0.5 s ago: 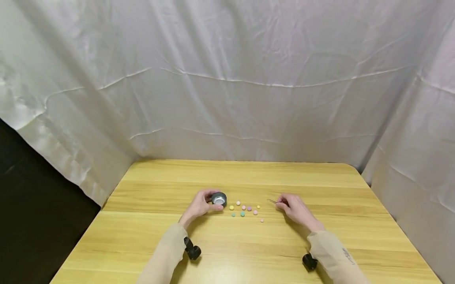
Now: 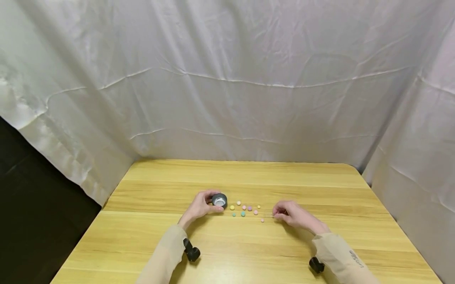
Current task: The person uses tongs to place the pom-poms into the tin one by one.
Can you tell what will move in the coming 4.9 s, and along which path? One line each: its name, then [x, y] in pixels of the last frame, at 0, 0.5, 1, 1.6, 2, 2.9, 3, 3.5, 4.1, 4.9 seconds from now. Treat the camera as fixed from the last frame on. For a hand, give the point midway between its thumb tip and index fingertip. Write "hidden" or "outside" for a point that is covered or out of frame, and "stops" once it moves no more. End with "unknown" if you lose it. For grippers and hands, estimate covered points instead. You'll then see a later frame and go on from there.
thin metal tongs: [272, 216] [270, 219] [271, 220] [269, 218] [264, 212] [238, 197] [235, 196] [230, 196] [230, 196] [255, 201]
small pale pink pom-pom: [262, 220] [262, 220] [264, 220] [262, 219] [257, 214] [231, 198] [228, 198] [223, 198] [221, 203] hidden
right hand: [275, 216] [274, 219] [274, 220] [272, 218] [266, 212] [240, 197] [237, 197] [232, 196] [233, 196] [260, 202]

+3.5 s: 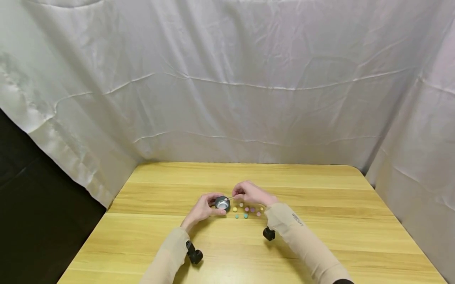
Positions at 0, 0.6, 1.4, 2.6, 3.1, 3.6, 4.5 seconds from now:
thin metal tongs: [232, 198] [233, 198] [258, 202] [269, 207] [269, 207] [265, 205] [254, 200]
small yellow pom-pom: [262, 209] [262, 209] [262, 209] [262, 209] [261, 208] [258, 206] [246, 200]
right hand: [234, 198] [235, 198] [262, 204] [274, 209] [274, 208] [270, 206] [259, 202]

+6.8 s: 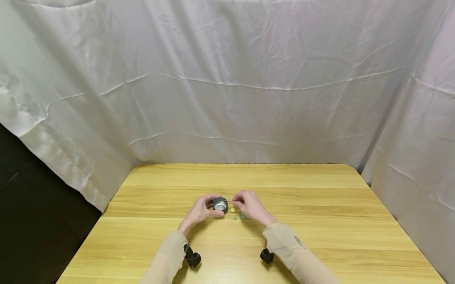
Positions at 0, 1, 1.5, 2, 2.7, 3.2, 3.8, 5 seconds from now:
thin metal tongs: [230, 202] [247, 204] [265, 211] [265, 213] [265, 213] [264, 211] [261, 210] [247, 202]
pink pom-pom: [256, 215] [256, 215] [256, 215] [256, 215] [257, 215] [255, 214] [252, 210] [238, 202]
right hand: [234, 202] [251, 205] [269, 212] [270, 215] [271, 215] [270, 213] [267, 211] [251, 204]

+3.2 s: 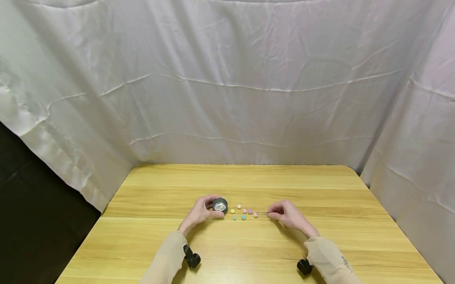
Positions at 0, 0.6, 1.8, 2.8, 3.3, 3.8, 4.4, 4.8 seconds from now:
thin metal tongs: [264, 212] [261, 210] [246, 203] [235, 201] [233, 202] [233, 203] [235, 203] [244, 204]
pink pom-pom: [255, 215] [252, 211] [238, 203] [227, 202] [225, 203] [224, 205] stops
right hand: [270, 214] [266, 211] [251, 204] [240, 203] [238, 203] [237, 205] [240, 205] [248, 206]

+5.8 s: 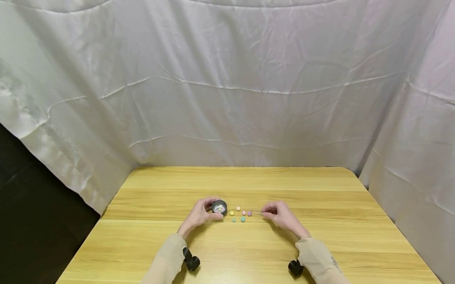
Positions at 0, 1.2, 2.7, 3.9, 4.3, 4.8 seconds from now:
thin metal tongs: [258, 212] [257, 212] [244, 205] [230, 202] stops
purple pom-pom: [249, 213] [248, 213] [236, 205] [222, 202] [220, 203] [219, 206]
right hand: [263, 213] [262, 213] [249, 207] [235, 203] [233, 203] [231, 203]

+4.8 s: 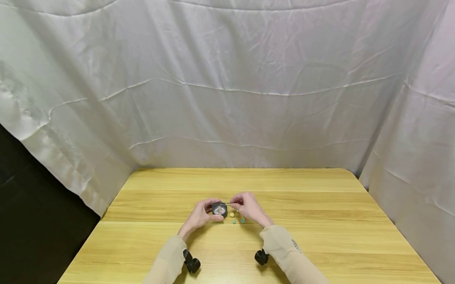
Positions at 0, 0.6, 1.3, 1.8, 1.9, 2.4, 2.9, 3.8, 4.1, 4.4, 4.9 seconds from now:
thin metal tongs: [227, 204] [234, 204] [247, 208] [252, 214] stops
right hand: [232, 204] [239, 205] [251, 210] [257, 215] stops

